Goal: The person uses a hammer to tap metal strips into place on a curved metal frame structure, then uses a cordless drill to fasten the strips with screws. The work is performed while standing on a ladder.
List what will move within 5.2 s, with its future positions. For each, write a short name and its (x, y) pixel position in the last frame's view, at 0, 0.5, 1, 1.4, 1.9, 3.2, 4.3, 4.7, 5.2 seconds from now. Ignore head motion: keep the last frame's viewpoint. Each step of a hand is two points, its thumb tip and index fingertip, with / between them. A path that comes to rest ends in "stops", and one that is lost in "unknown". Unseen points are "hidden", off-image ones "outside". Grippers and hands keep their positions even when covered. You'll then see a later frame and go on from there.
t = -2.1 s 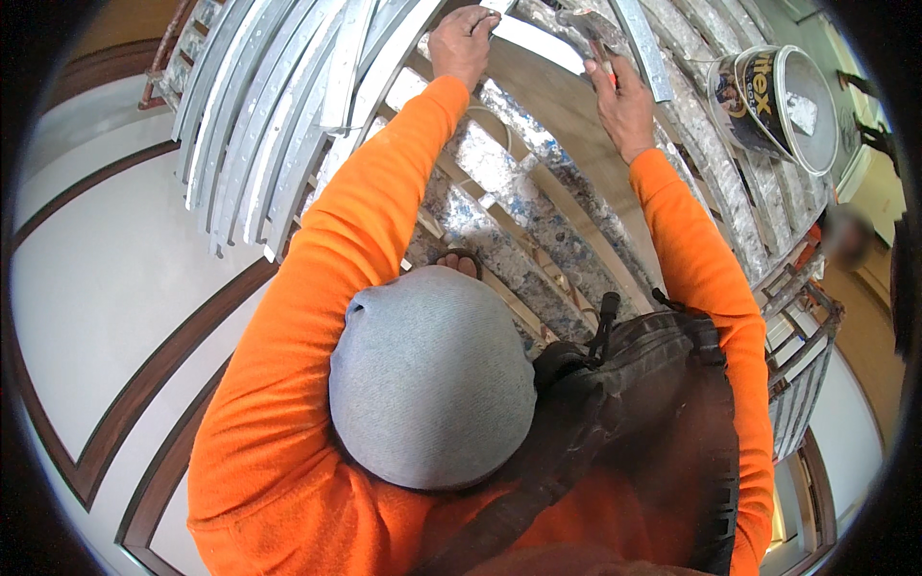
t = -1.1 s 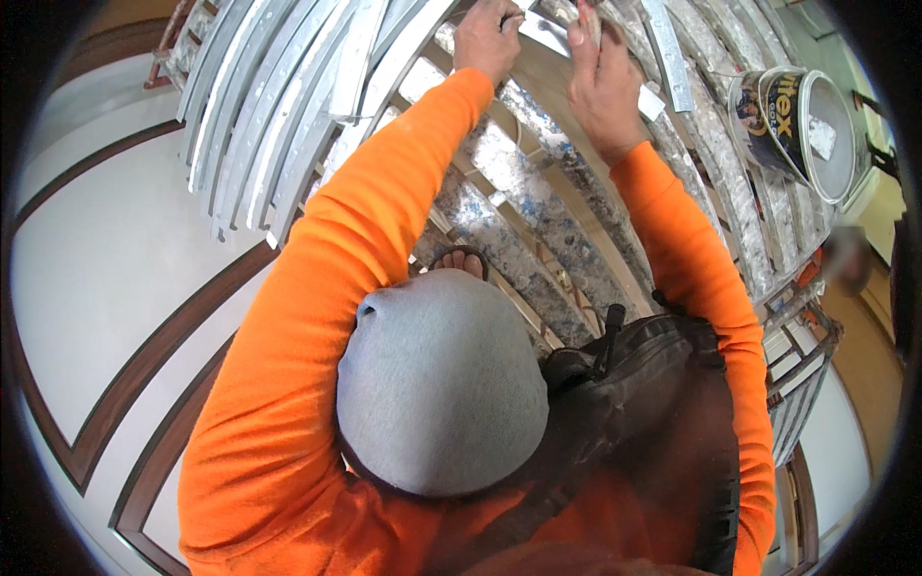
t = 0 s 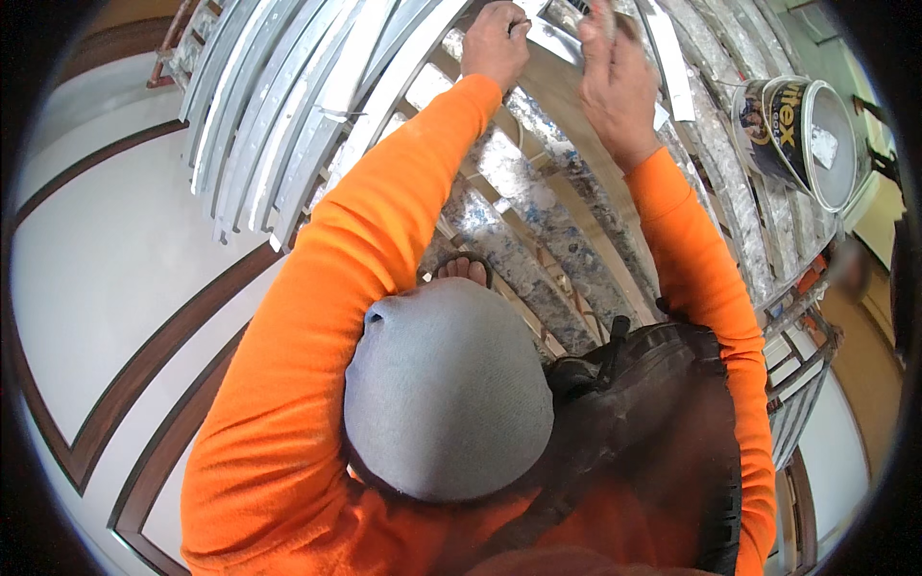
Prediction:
claw hammer with red and black handle: (604, 29) (622, 74) (619, 78) (612, 73) (591, 41) (583, 32) (621, 82) (675, 138) (694, 275)
short metal channel piece: (568, 48) (575, 51) (574, 51) (572, 50) (560, 45) (558, 44) (576, 55) (612, 75) (664, 233)
left hand: (521, 24)/(520, 16) (517, 17)/(514, 12) (513, 14)/(513, 9) (515, 17)/(514, 15) (517, 17)/(515, 13) (519, 21)/(522, 16) (503, 4)/(500, 3) (489, 62)/(500, 69) (597, 142)/(597, 125)
right hand: (580, 31)/(586, 19) (607, 60)/(613, 73) (606, 66)/(610, 74) (596, 61)/(602, 66) (576, 38)/(592, 50) (573, 36)/(585, 44) (609, 96)/(628, 75) (646, 138)/(668, 114) (663, 274)/(667, 285)

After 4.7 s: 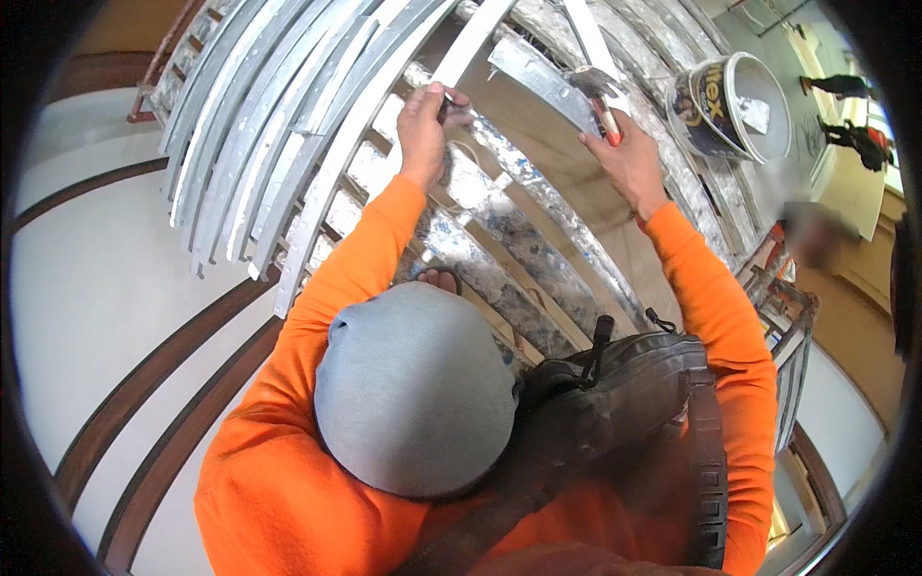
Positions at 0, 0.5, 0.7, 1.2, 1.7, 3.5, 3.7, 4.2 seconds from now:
claw hammer with red and black handle: (612, 132) (649, 245) (629, 242) (604, 242) (613, 238) (660, 212) (708, 242) (713, 235)
short metal channel piece: (550, 86) (625, 221) (604, 230) (581, 242) (630, 230) (588, 162) (509, 183) (487, 204)
left hand: (443, 86)/(452, 92) (540, 141)/(539, 129) (543, 139)/(539, 127) (522, 136)/(517, 130) (507, 151)/(503, 137) (595, 128)/(586, 131) (542, 181)/(537, 151) (516, 178)/(510, 147)
right hand: (586, 137)/(604, 113) (619, 248)/(625, 260) (599, 243)/(619, 263) (570, 246)/(584, 261) (585, 245)/(591, 258) (651, 197)/(643, 194) (704, 235)/(712, 227) (718, 223)/(728, 217)

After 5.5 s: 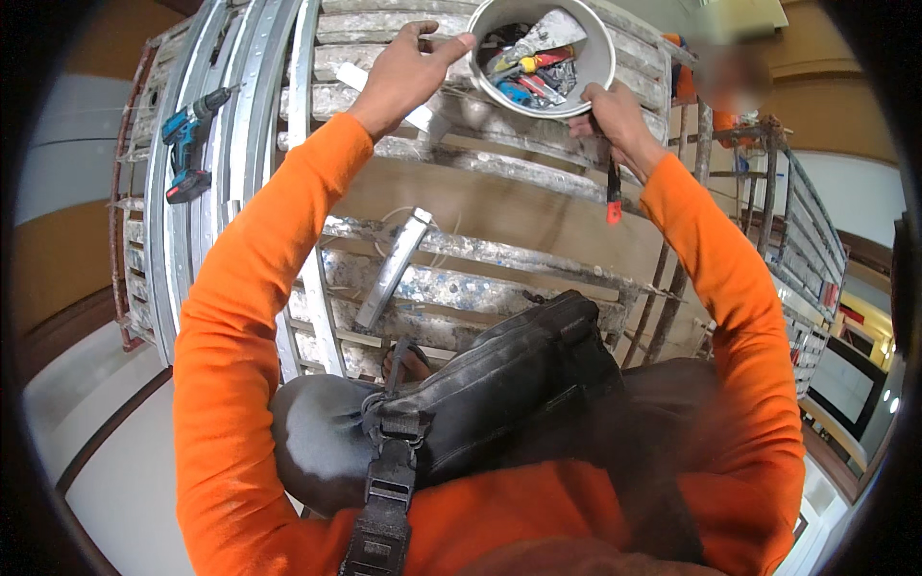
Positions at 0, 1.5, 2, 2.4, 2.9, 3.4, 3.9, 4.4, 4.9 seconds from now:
claw hammer with red and black handle: (612, 166) (608, 197) stops
paint bucket holding tools: (542, 58) (543, 121) (544, 124) (554, 115) (556, 112) (553, 110) (516, 132) stops
blue cordless drill: (190, 137) (190, 137) (190, 137) (190, 137) (190, 137) (190, 137) (190, 137) (213, 117) (188, 166)
left hand: (469, 49)/(431, 32) (485, 104)/(476, 101) (488, 119)/(476, 99) (502, 110)/(489, 91) (503, 110)/(490, 89) (507, 86)/(494, 75) (409, 109)/(422, 93) (198, 147)/(187, 154) (190, 170)/(187, 177)
right hand: (585, 89)/(576, 93) (577, 132)/(564, 123) (519, 98)/(523, 93) (511, 99)/(522, 95) (515, 99)/(527, 94) (542, 62)/(541, 68) (427, 102)/(428, 114) (452, 225)/(449, 223) (435, 200)/(431, 202)

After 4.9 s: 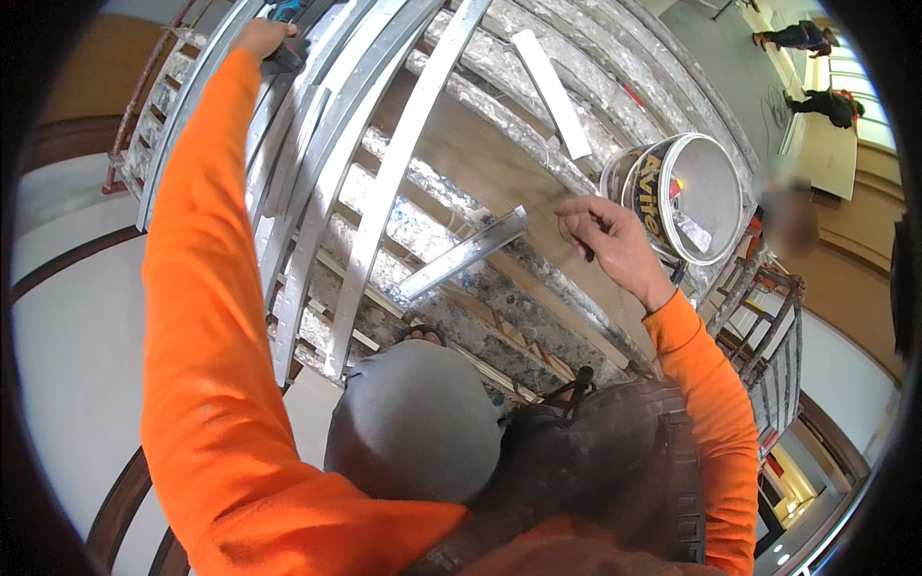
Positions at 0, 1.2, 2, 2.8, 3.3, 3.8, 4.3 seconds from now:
short metal channel piece: (462, 255) (462, 255) (462, 255) (448, 258) (440, 260) (296, 243) (301, 231)
blue cordless drill: (287, 24) (699, 257) (639, 294) (629, 293) (642, 295) (632, 284) (619, 282)
left hand: (286, 30)/(276, 36) (458, 217)/(481, 210) (474, 195)/(488, 193) (482, 206)/(507, 215) (421, 279)/(414, 246) (283, 256)/(289, 222) (315, 215)/(310, 175)
right hand: (569, 220)/(557, 217) (658, 324)/(631, 262) (608, 332)/(607, 318) (608, 338)/(603, 317) (617, 335)/(613, 313) (611, 325)/(606, 303) (604, 324)/(597, 305)

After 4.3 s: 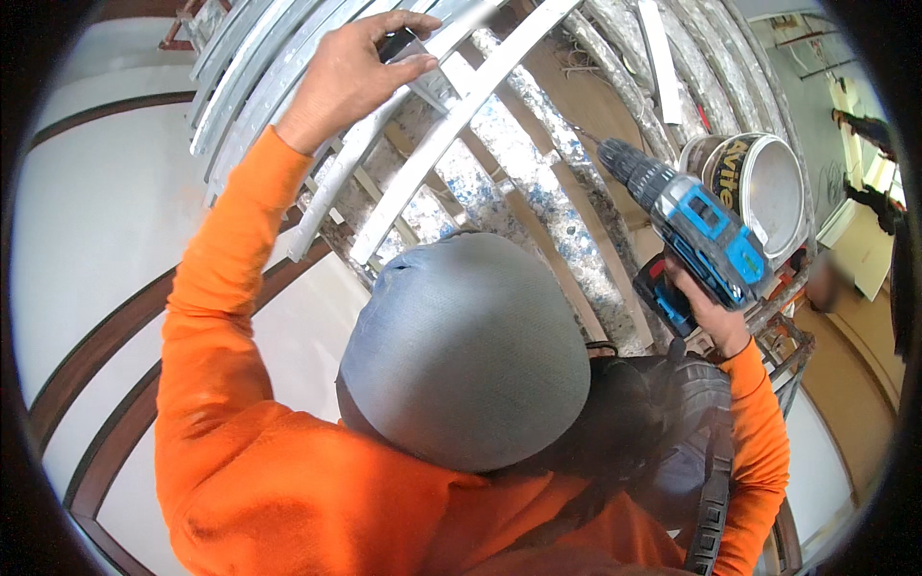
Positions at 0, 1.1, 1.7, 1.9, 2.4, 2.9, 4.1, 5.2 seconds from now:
short metal channel piece: (415, 65) (421, 73) (447, 81) (447, 83) stops
blue cordless drill: (694, 233) (536, 93) (537, 89) (528, 85) (533, 86) (537, 85) (537, 91) (539, 97)
left hand: (427, 63)/(436, 26) (382, 34)/(439, 51) (440, 121)/(440, 96) (450, 120)/(443, 105) (450, 113)/(451, 103) stops
right hand: (669, 272)/(666, 253) (520, 125)/(543, 144) (525, 123)/(536, 138) (519, 117)/(538, 135) (528, 115)/(545, 126) (531, 116)/(542, 120) (532, 118)/(536, 107) (537, 123)/(543, 115)

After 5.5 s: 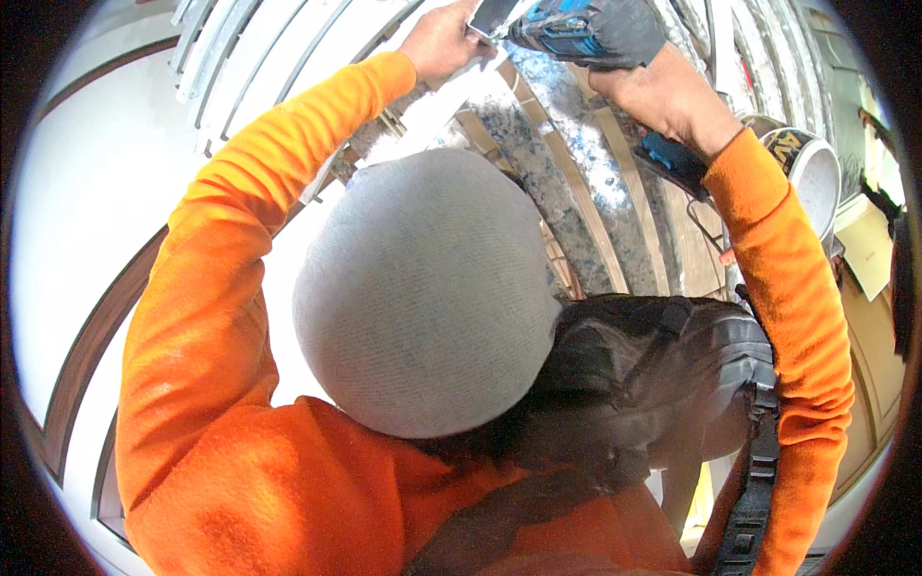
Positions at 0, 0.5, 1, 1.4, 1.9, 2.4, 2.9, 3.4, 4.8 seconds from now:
short metal channel piece: (491, 17) (503, 25) (499, 64) (480, 38) (490, 28) (478, 10) (486, 19) (494, 17) (492, 9)
blue cordless drill: (602, 43) (602, 40) (592, 82) (589, 59) (593, 51) (589, 42) (596, 50) (586, 49) (609, 23)
right hand: (596, 76)/(599, 67) (593, 74)/(588, 53) (597, 115)/(599, 94) (586, 87)/(594, 71) (590, 82)/(590, 66) (586, 78)/(588, 58) (584, 83)/(585, 60) (587, 92)/(588, 70) (593, 61)/(603, 62)

